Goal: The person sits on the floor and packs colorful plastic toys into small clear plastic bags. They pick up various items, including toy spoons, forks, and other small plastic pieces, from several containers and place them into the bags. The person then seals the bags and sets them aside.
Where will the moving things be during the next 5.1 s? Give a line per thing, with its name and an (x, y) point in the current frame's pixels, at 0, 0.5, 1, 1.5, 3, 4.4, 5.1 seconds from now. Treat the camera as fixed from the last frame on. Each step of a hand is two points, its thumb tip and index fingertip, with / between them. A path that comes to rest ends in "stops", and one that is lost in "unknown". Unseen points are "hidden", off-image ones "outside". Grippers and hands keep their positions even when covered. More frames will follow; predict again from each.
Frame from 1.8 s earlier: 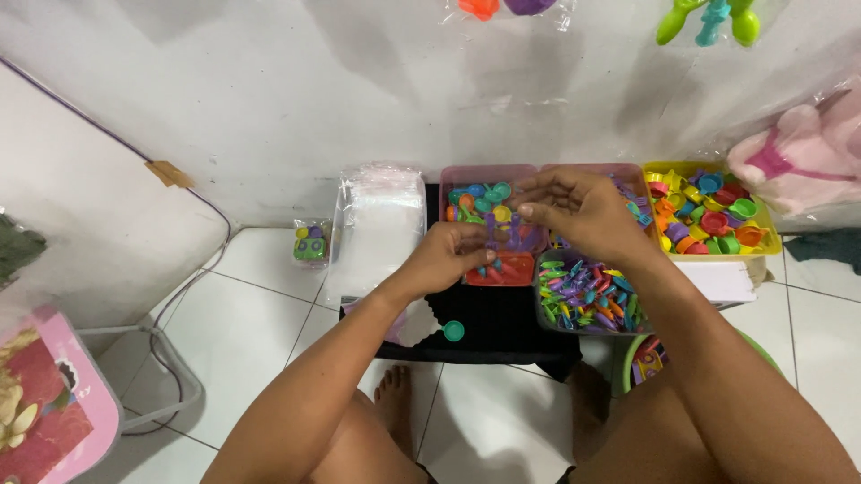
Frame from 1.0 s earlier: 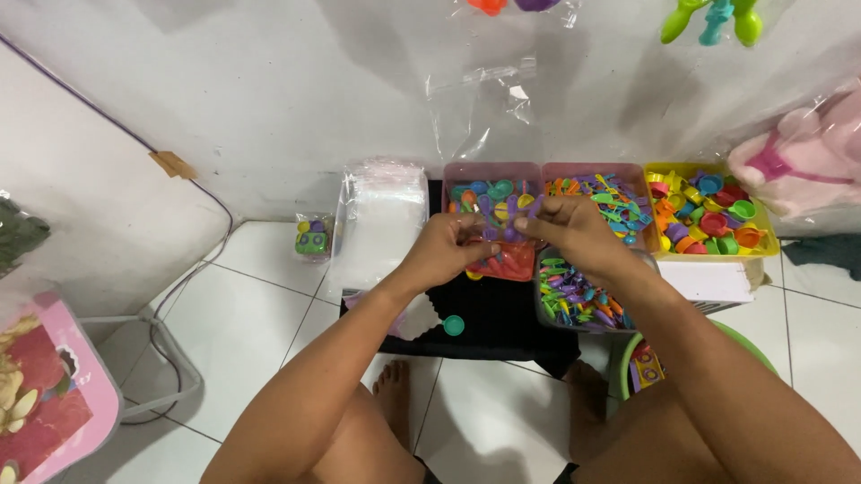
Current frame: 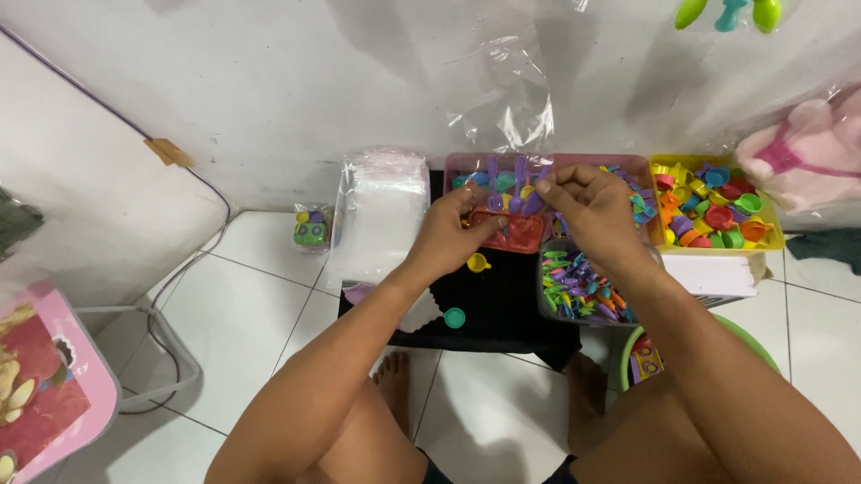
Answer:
clear plastic bag with toy stove and purple cutlery: (509, 168) (513, 180) (511, 193) (514, 199) (514, 202) (516, 207) (528, 204)
left hand: (504, 221)/(498, 203) (500, 224)/(500, 212) (500, 221)/(498, 211) (507, 226)/(510, 208) (505, 212)/(489, 210) (492, 185)/(510, 196) (501, 198)/(514, 179)
right hand: (539, 184)/(540, 186) (528, 198)/(535, 206) (541, 189)/(540, 201) (552, 170)/(543, 190) (540, 195)/(548, 186) (530, 208)/(525, 192) (548, 174)/(543, 177)

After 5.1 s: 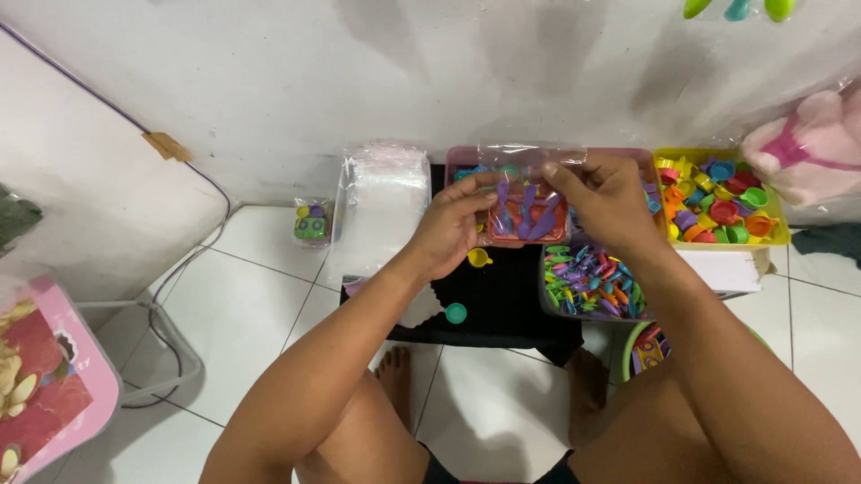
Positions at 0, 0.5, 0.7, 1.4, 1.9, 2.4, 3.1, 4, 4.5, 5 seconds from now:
clear plastic bag with toy stove and purple cutlery: (527, 199) (527, 199) (530, 200) (524, 198) (528, 203) (468, 193) (416, 183) (395, 181) (403, 189) (423, 188)
teal toy frying pan: (456, 313) (456, 313) (456, 313) (456, 313) (456, 313) (456, 313) (456, 313) (456, 313) (464, 298) (470, 287)
left hand: (500, 193)/(513, 173) (502, 188)/(508, 192) (506, 192)/(517, 192) (532, 231)/(512, 161) (518, 196)/(528, 180) (435, 161)/(462, 154) (397, 168)/(427, 167) (369, 170)/(399, 167) (382, 167)/(412, 165) (399, 169)/(425, 163)
right hand: (547, 168)/(542, 171) (548, 162)/(545, 160) (555, 155)/(554, 154) (508, 195)/(519, 186) (566, 165)/(593, 119) (533, 170)/(530, 166) unknown

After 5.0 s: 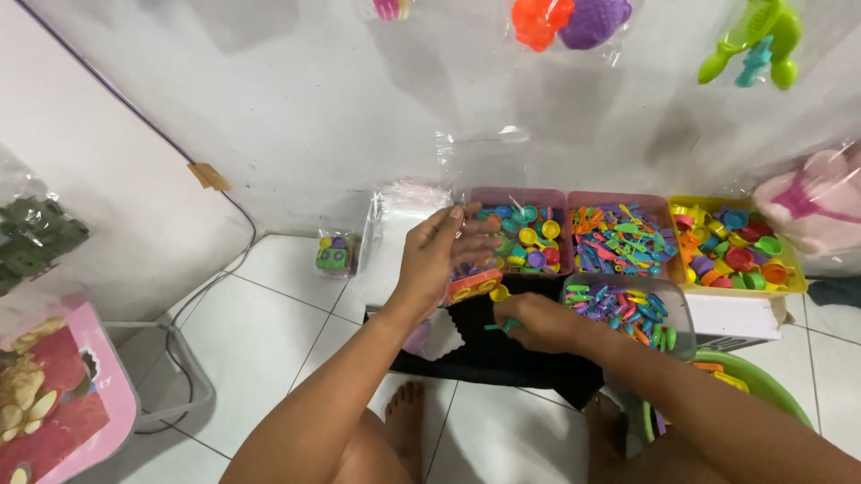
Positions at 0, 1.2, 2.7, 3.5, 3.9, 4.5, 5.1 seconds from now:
clear plastic bag with toy stove and purple cutlery: (475, 229) (539, 278) (540, 269) (548, 268) (546, 263) (541, 263) (542, 269)
teal toy frying pan: (509, 325) (616, 225) (574, 244) (580, 265) (562, 245) (552, 242) (553, 244)
left hand: (455, 211)/(477, 206) (531, 264)/(544, 269) (538, 258)/(550, 251) (553, 278)/(561, 253) (548, 258)/(557, 244) (536, 239)/(542, 230) (536, 240)/(550, 230)
right hand: (509, 331)/(504, 323) (629, 216)/(624, 206) (587, 233)/(582, 231) (591, 235)/(598, 222) (581, 237)/(585, 212) (576, 245)/(580, 237) (576, 242)/(580, 234)

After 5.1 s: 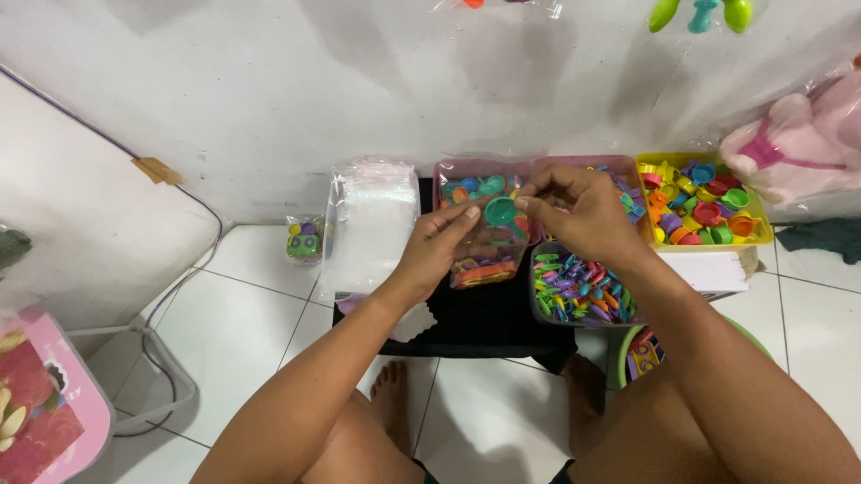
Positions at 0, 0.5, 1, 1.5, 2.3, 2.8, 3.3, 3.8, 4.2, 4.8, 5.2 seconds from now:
clear plastic bag with toy stove and purple cutlery: (490, 238) (487, 236) (494, 223) stops
teal toy frying pan: (500, 211) (500, 219) (503, 216) (507, 209) (517, 219) (515, 227) (513, 228) (510, 238) (515, 233) (514, 241) (513, 243)
left hand: (479, 209)/(495, 197) (475, 207)/(491, 196) (497, 227)/(498, 205) (490, 233)/(500, 221) (492, 247)/(505, 234) (493, 245)/(504, 231) (489, 237)/(501, 227) (489, 243)/(499, 234) (494, 242)/(504, 232) (498, 243)/(504, 233) (506, 242)/(505, 228)
right hand: (522, 207)/(526, 198) (521, 207)/(521, 190) (526, 193)/(527, 196) (529, 185)/(529, 180) (526, 182)/(518, 189) (517, 204)/(516, 202) (511, 208)/(510, 196) (506, 219)/(505, 205) (515, 206)/(513, 194) (515, 206)/(515, 196) (508, 211)/(508, 200)

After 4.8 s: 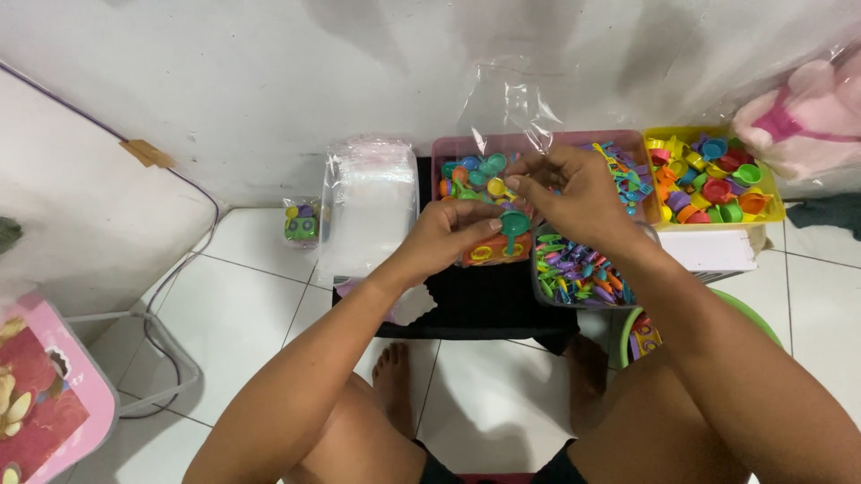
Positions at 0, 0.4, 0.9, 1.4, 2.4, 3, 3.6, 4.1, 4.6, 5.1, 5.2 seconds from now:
clear plastic bag with toy stove and purple cutlery: (500, 196) (497, 198) (496, 202) (477, 164) (437, 171) (485, 224) (519, 230) (528, 222) (517, 228) (506, 244) (507, 244)
teal toy frying pan: (514, 223) (514, 225) (510, 229) (468, 194) (454, 197) (499, 264) (530, 266) (538, 255) (506, 259) (513, 272) (514, 271)
yellow toy pot: (468, 253) (468, 253) (468, 253) (468, 253) (469, 266) (584, 153) (587, 152) (566, 160) (583, 135) (551, 173) (548, 175)
left hand: (497, 225)/(504, 214) (506, 224)/(506, 209) (505, 213)/(503, 204) (439, 165)/(457, 156) (424, 157)/(439, 150) (479, 217)/(493, 213) (512, 226)/(525, 212) (499, 212)/(510, 210) (498, 202)/(503, 202) (509, 220)/(514, 218) (510, 220)/(515, 218)
right hand: (515, 186)/(515, 175) (507, 192)/(508, 180) (501, 182)/(502, 171) (537, 134)/(516, 145) (475, 276)/(477, 266) (600, 150)/(570, 153) (568, 172)/(566, 159) (554, 188)/(556, 172) (562, 164)/(562, 135) (542, 173)/(545, 147) (540, 172)/(538, 146)

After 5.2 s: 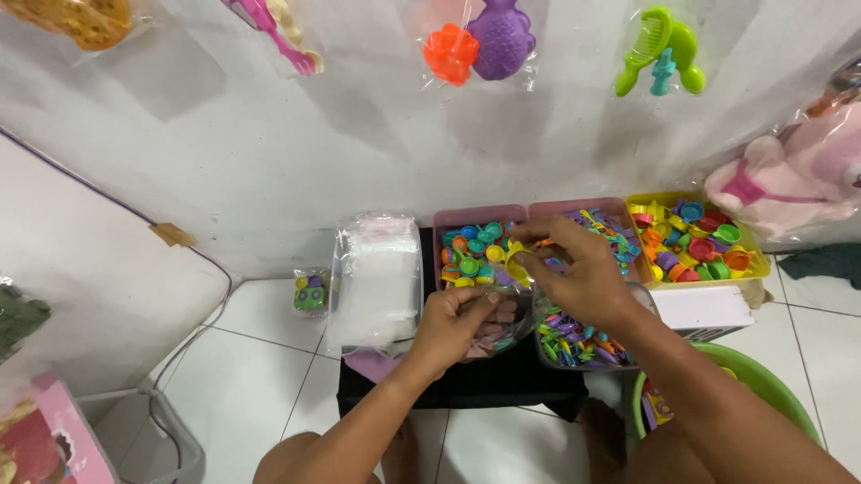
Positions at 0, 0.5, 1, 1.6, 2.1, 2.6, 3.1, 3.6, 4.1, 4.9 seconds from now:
clear plastic bag with toy stove and purple cutlery: (495, 319) (496, 317) (495, 316) (495, 299) (502, 285) (505, 278) (529, 267) (472, 234) (475, 236) (474, 264)
teal toy frying pan: (503, 344) (507, 344) (511, 345) (508, 320) (518, 309) (524, 304) (535, 299) (503, 254) (499, 264) (501, 304)
yellow toy pot: (519, 265) (515, 274) (507, 279) (503, 267) (495, 269) (492, 309) (507, 302) (473, 268) (467, 273) (466, 308)
left hand: (497, 297)/(503, 294) (499, 290)/(507, 290) (488, 285)/(501, 282) (480, 274)/(487, 264) (476, 270)/(481, 251) (490, 297)/(486, 257) (500, 303)/(506, 285) (465, 264)/(468, 247) (464, 260)/(467, 247) (409, 232)/(421, 219)
right hand: (518, 256)/(514, 235) (509, 283)/(506, 248) (516, 292)/(513, 234) (527, 276)/(526, 217) (535, 252)/(538, 244) (535, 246)/(539, 242) (574, 213)/(575, 208) (518, 283)/(514, 247) (508, 269)/(508, 246) (510, 286)/(506, 282)

